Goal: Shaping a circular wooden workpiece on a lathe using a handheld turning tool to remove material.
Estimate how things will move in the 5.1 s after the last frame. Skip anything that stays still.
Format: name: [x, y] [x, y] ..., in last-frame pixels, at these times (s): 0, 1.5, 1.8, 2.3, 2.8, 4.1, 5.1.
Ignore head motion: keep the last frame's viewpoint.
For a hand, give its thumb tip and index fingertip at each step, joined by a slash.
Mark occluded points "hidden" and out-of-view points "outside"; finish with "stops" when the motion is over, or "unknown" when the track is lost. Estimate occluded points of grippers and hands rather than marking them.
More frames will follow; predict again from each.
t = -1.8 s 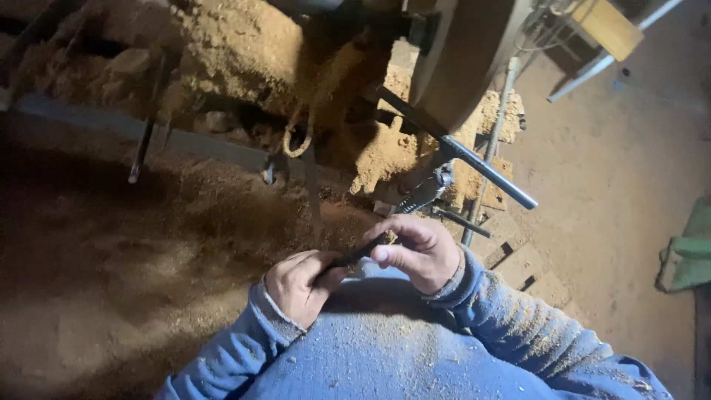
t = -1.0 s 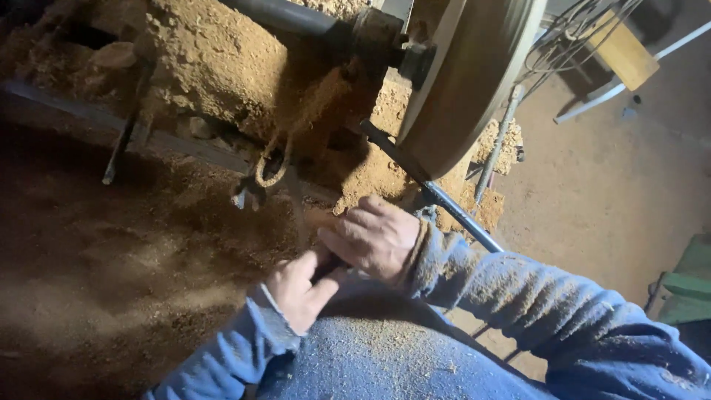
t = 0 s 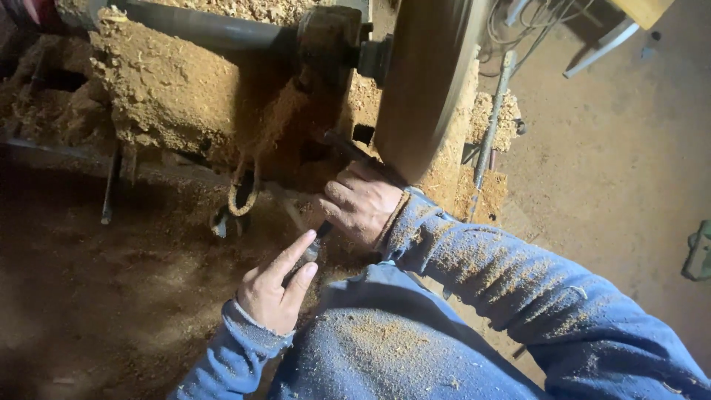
dark metal woodturning tool: [324, 230] [328, 218] [329, 216] stops
left hand: [309, 268]/[310, 235] [311, 256]/[312, 224] [314, 253]/[312, 223] [318, 253]/[316, 221] stops
right hand: [343, 215]/[324, 200] [317, 200]/[324, 196] [311, 208]/[322, 198] [318, 211]/[309, 204] [306, 230]/[313, 204] [314, 207]/[327, 205] [314, 207]/[325, 204]

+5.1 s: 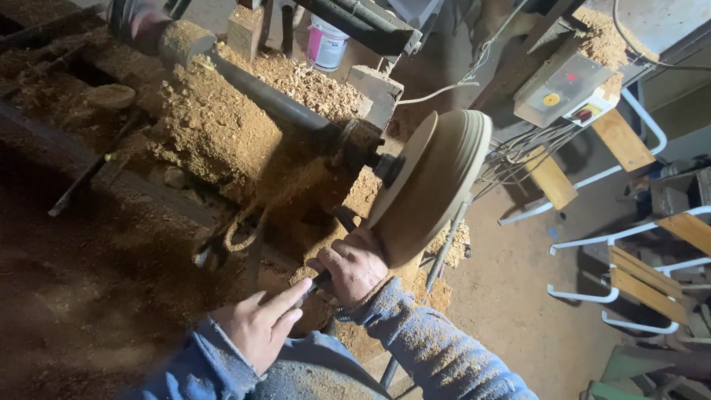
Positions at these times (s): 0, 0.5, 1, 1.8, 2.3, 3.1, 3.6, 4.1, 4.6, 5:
right hand: [310, 266]/[320, 266] [305, 272]/[308, 260] [299, 281]/[313, 261] [304, 256]/[313, 252] [303, 273]/[309, 258] [310, 270]/[315, 262] [302, 266]/[312, 259] stops

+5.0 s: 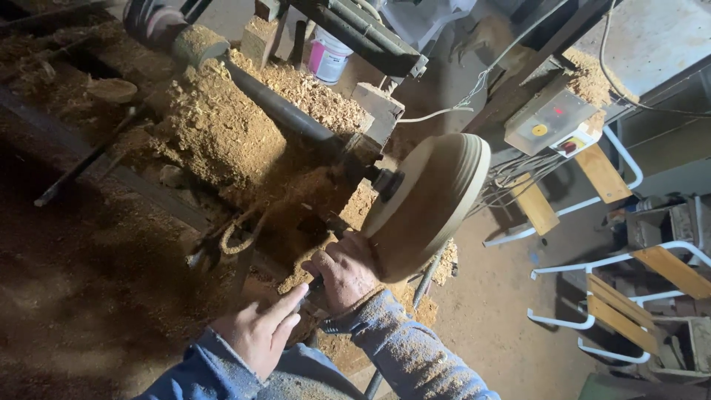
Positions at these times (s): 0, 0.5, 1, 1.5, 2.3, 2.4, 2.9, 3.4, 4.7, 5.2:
right hand: [305, 269]/[310, 267] [301, 265]/[310, 265] [301, 274]/[308, 266] [300, 277]/[310, 266] [317, 262]/[307, 267] [328, 266]/[319, 255] [301, 270]/[305, 265] [305, 276]/[306, 264] [312, 274]/[309, 267] [315, 273]/[311, 260]

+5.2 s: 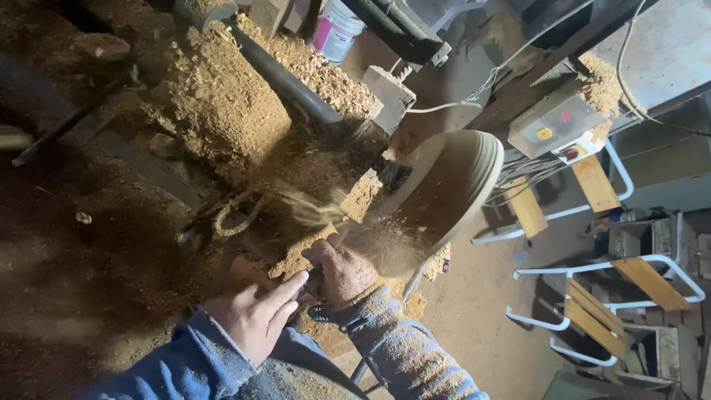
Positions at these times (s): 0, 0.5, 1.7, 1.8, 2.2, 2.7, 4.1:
right hand: [311, 264]/[308, 250] [319, 245]/[331, 238] [303, 254]/[310, 251] [306, 247]/[331, 230] [308, 267]/[297, 260] [309, 264]/[302, 254] [307, 247]/[299, 256]

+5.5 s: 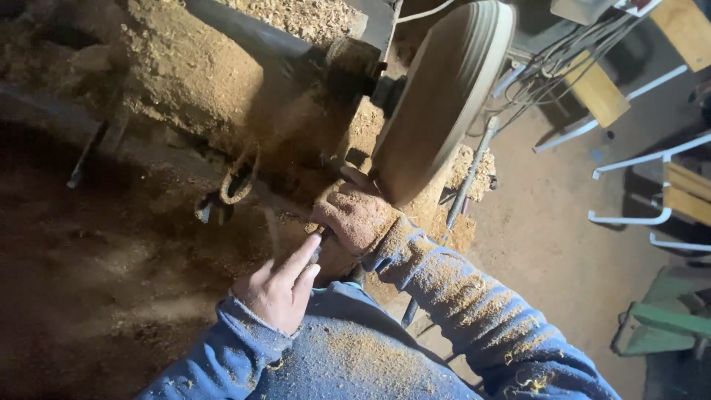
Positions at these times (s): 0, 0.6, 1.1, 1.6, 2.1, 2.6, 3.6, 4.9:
right hand: [324, 228]/[308, 215] [320, 214]/[308, 214] [322, 207]/[316, 215] [321, 211]/[316, 214] [323, 205]/[317, 213] [313, 211]/[308, 220] [326, 227]/[324, 220] [329, 237]/[332, 226]

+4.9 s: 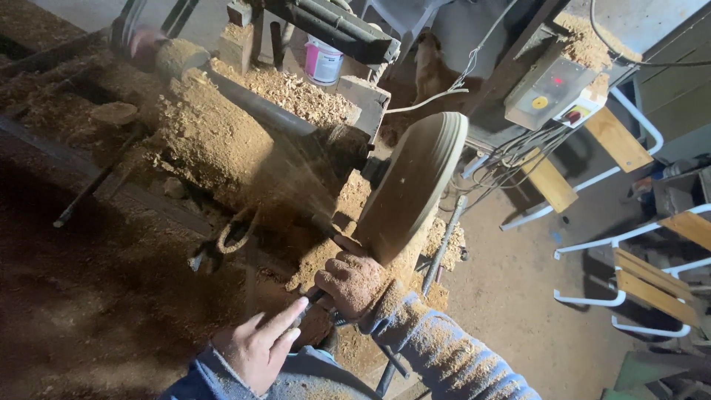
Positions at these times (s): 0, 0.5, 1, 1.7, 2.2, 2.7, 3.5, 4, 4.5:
right hand: [316, 292]/[319, 281] [324, 285]/[321, 283] [315, 295]/[312, 287] [355, 253]/[361, 263] [315, 288]/[321, 299] [318, 279]/[330, 295] [323, 283]/[324, 285] [334, 280]/[334, 279] [357, 266]/[358, 269]

